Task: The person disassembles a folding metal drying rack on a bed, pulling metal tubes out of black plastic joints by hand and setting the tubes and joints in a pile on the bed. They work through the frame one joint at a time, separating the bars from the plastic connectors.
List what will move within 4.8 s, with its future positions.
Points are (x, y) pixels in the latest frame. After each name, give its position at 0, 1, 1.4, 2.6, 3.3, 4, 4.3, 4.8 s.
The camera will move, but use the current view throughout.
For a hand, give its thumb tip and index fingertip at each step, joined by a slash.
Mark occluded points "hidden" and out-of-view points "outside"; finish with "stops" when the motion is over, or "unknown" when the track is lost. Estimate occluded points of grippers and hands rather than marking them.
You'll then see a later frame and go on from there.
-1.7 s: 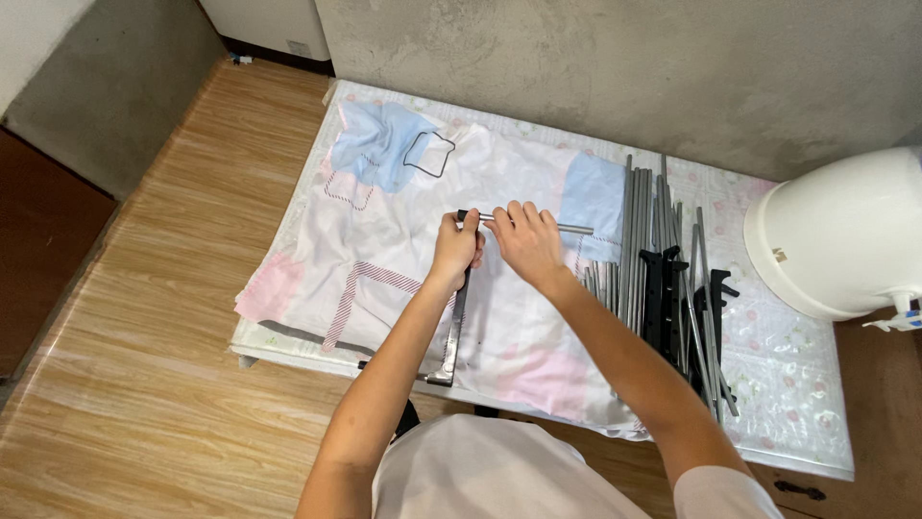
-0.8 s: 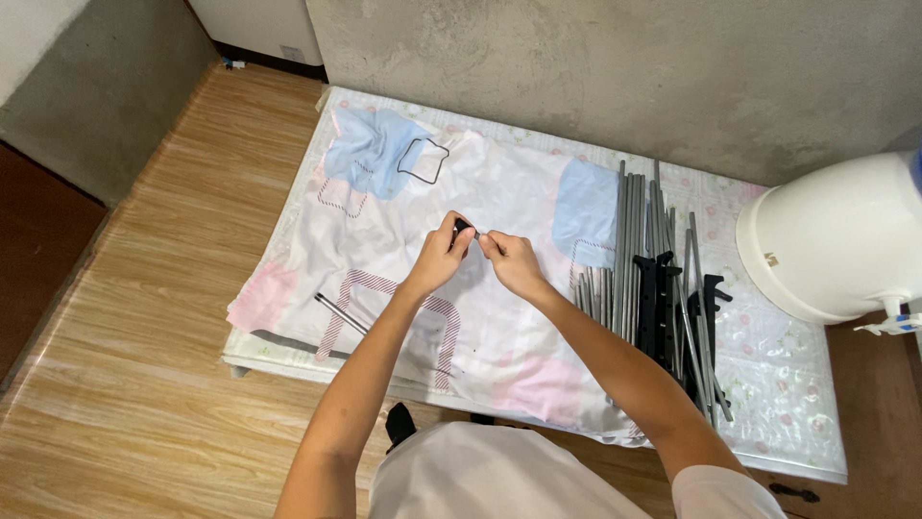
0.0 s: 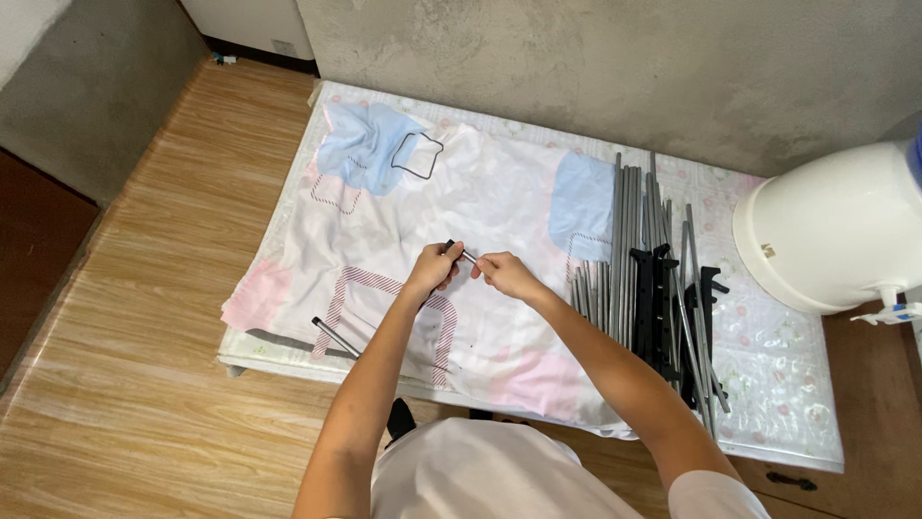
black plastic connector bar: (415, 310) (449, 318) (444, 317) (409, 277) (423, 303) (409, 293) (427, 299) (415, 297)
plain silver metal tube: (498, 275) (516, 237) (516, 232) (505, 274) (517, 263) (511, 273) (521, 269) (512, 275)
short silver tube with black cap: (337, 337) (400, 388) (394, 388) (341, 292) (339, 328) (328, 305) (338, 318) (341, 316)
left hand: (463, 240)/(463, 260) (462, 238)/(468, 250) (462, 242)/(467, 251) (464, 218)/(462, 240) (472, 228)/(471, 253) stops
right hand: (477, 260)/(474, 278) (502, 244)/(522, 237) (501, 239)/(521, 231) (486, 246)/(479, 268) (494, 258)/(500, 257) (481, 244)/(485, 262) (488, 260)/(501, 259) (484, 244)/(488, 268)

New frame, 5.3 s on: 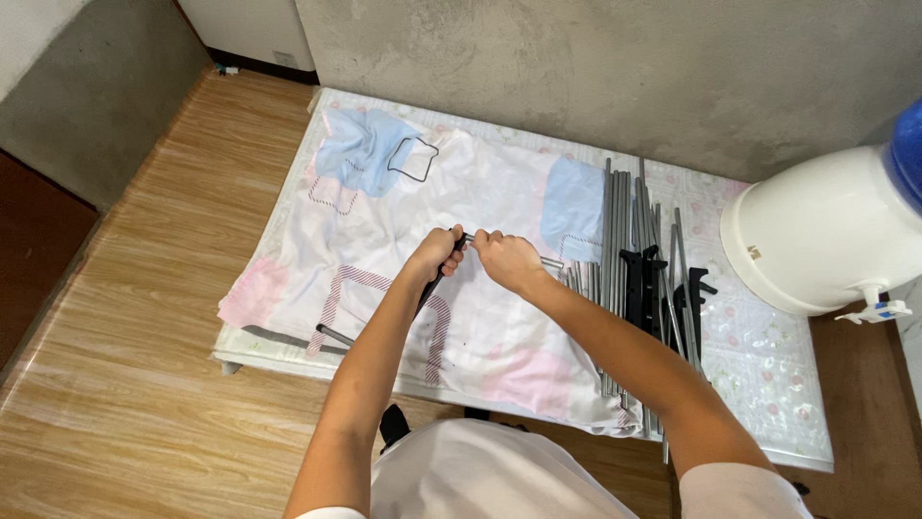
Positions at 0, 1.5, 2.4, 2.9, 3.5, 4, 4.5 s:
black plastic connector bar: (424, 300) (396, 278) (391, 305) (391, 316) (395, 328) stops
plain silver metal tube: (516, 251) (497, 264) (486, 287) (479, 308) (477, 319) stops
short silver tube with black cap: (341, 339) (323, 303) (328, 311) (329, 314) (325, 331) stops
left hand: (462, 223)/(463, 247) (457, 214)/(457, 241) (459, 243)/(448, 262) (445, 286)/(438, 271) (450, 284)/(447, 270) (441, 269)/(407, 249) (441, 272)/(409, 250)
right hand: (480, 248)/(489, 247) (474, 249)/(479, 252) (458, 259)/(461, 257) (450, 281)/(454, 276) (459, 306)/(452, 286) stops

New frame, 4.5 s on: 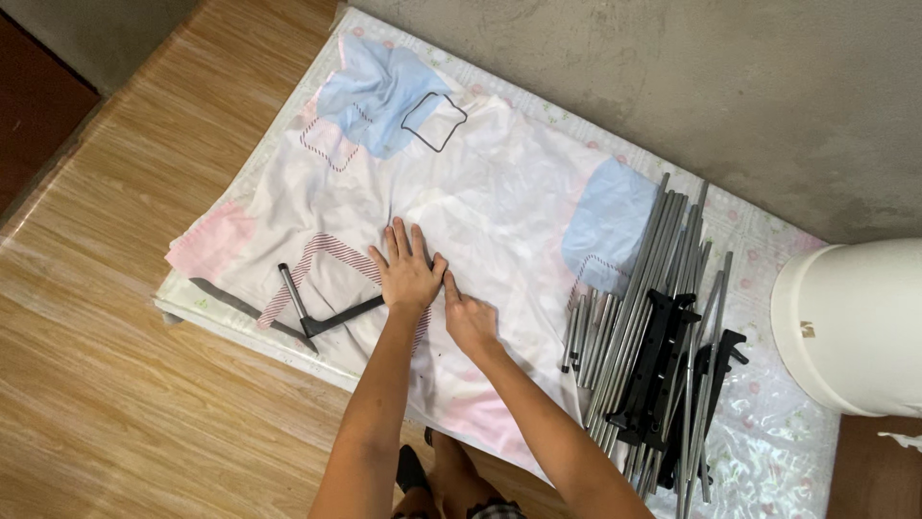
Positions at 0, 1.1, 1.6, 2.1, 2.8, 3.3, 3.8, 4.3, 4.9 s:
black plastic connector bar: (373, 303) (372, 298) (382, 293) (395, 316) (422, 310) (420, 270) (413, 262) (379, 220) (434, 282)
plain silver metal tube: (465, 313) (470, 318) (478, 303) (487, 299) (527, 282) (527, 262) (525, 252) (497, 296) (549, 324)
short silver tube with black cap: (294, 291) (298, 277) (308, 282) (319, 330) (341, 335) (343, 270) (327, 265) (312, 240) (360, 252)
left hand: (442, 253)/(412, 220) (444, 256)/(418, 222) (451, 263)/(438, 255) (453, 264)/(439, 281) (478, 250)/(466, 272) (487, 223)/(473, 232) (486, 210)/(467, 225) (428, 164)/(423, 178) (505, 270)/(500, 262)
right hand: (453, 298)/(449, 268) (453, 306)/(455, 280) (459, 288)/(466, 280) (465, 273)/(469, 280) (482, 257)/(488, 257) (494, 221)/(491, 233) (498, 217)/(499, 231) (475, 256)/(474, 278) (550, 301)/(563, 288)

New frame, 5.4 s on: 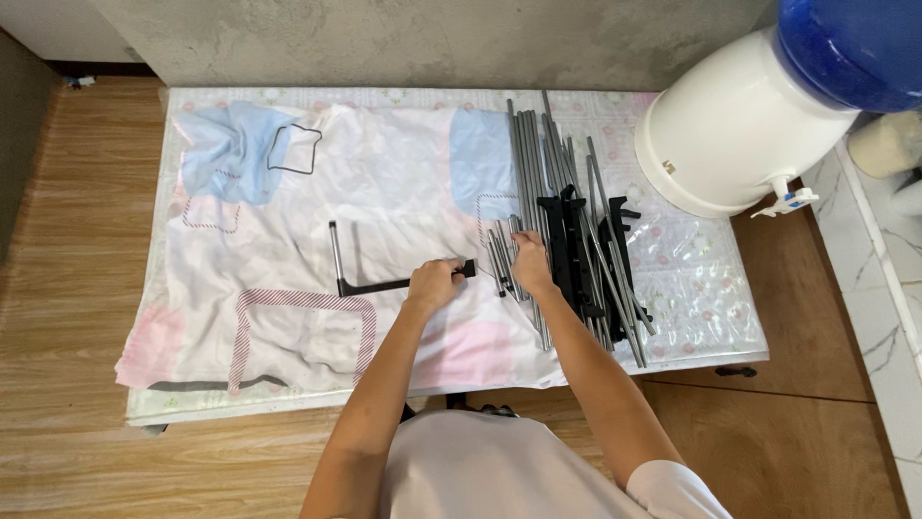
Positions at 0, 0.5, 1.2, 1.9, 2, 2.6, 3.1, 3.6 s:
black plastic connector bar: (405, 283) (409, 256) (378, 282) (396, 289) (396, 288) (353, 277) (379, 300) (401, 156)
short silver tube with black cap: (336, 252) (393, 184) (425, 214) (450, 226) (451, 225) (438, 238) (447, 233) (444, 246)
left hand: (464, 277)/(462, 267) (449, 295)/(453, 295) (375, 202)/(381, 208) (392, 217)/(406, 239) (391, 214)/(398, 233) (390, 209)/(391, 217) (398, 214)/(404, 238) (394, 206)/(397, 206)
right hand: (520, 246)/(507, 225) (405, 248)/(405, 236) (384, 237)/(383, 234) (414, 228)/(425, 225) (414, 225)/(427, 224) (417, 217)/(421, 240) (424, 233)/(427, 227) (407, 234)/(421, 255)

